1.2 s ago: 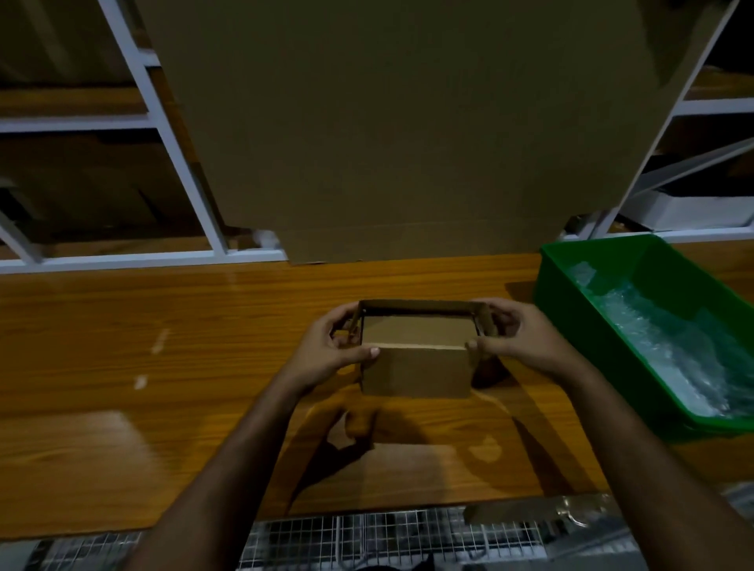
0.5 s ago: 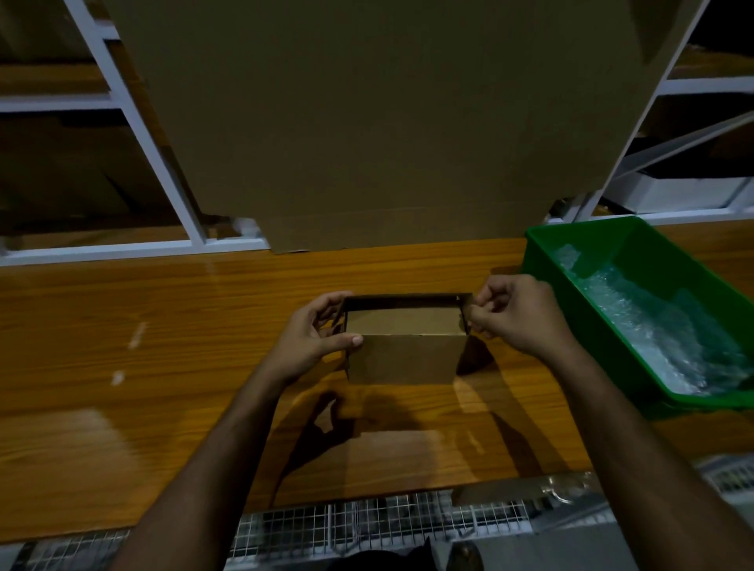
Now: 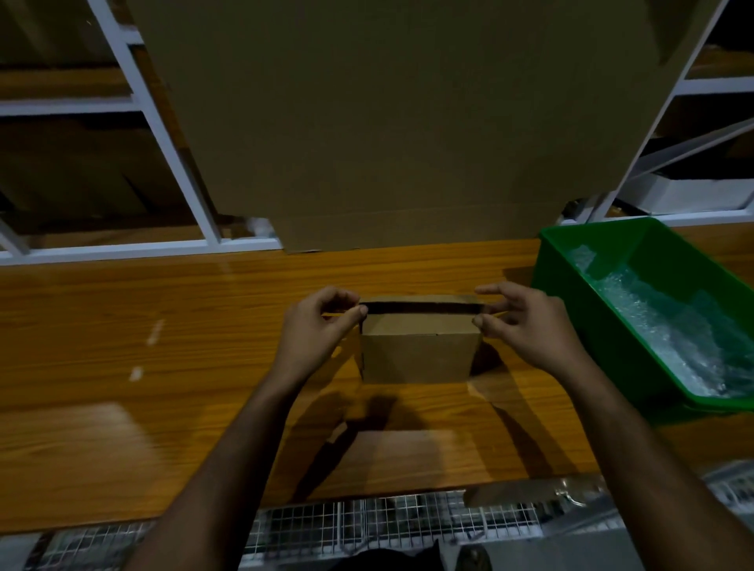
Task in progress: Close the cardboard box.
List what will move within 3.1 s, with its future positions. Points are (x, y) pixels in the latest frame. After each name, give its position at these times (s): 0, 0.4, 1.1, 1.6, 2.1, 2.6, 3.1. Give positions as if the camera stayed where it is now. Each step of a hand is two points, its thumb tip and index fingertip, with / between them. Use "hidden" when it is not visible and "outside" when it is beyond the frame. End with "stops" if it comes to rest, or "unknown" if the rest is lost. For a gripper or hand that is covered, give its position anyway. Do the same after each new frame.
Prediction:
small brown cardboard box: (421, 339) (419, 331) (419, 332) (419, 342) (419, 343) (398, 336) (396, 334)
left hand: (360, 306)/(358, 298) (360, 274)/(362, 277) (358, 282)/(361, 284) (375, 364)/(365, 318) (373, 361)/(364, 331) (347, 385)/(362, 339) (379, 344)/(374, 312)
right hand: (476, 317)/(476, 288) (478, 288)/(478, 265) (474, 294)/(466, 274) (487, 322)/(473, 301) (470, 337)/(461, 295) (450, 364)/(446, 356) (414, 334)/(421, 304)

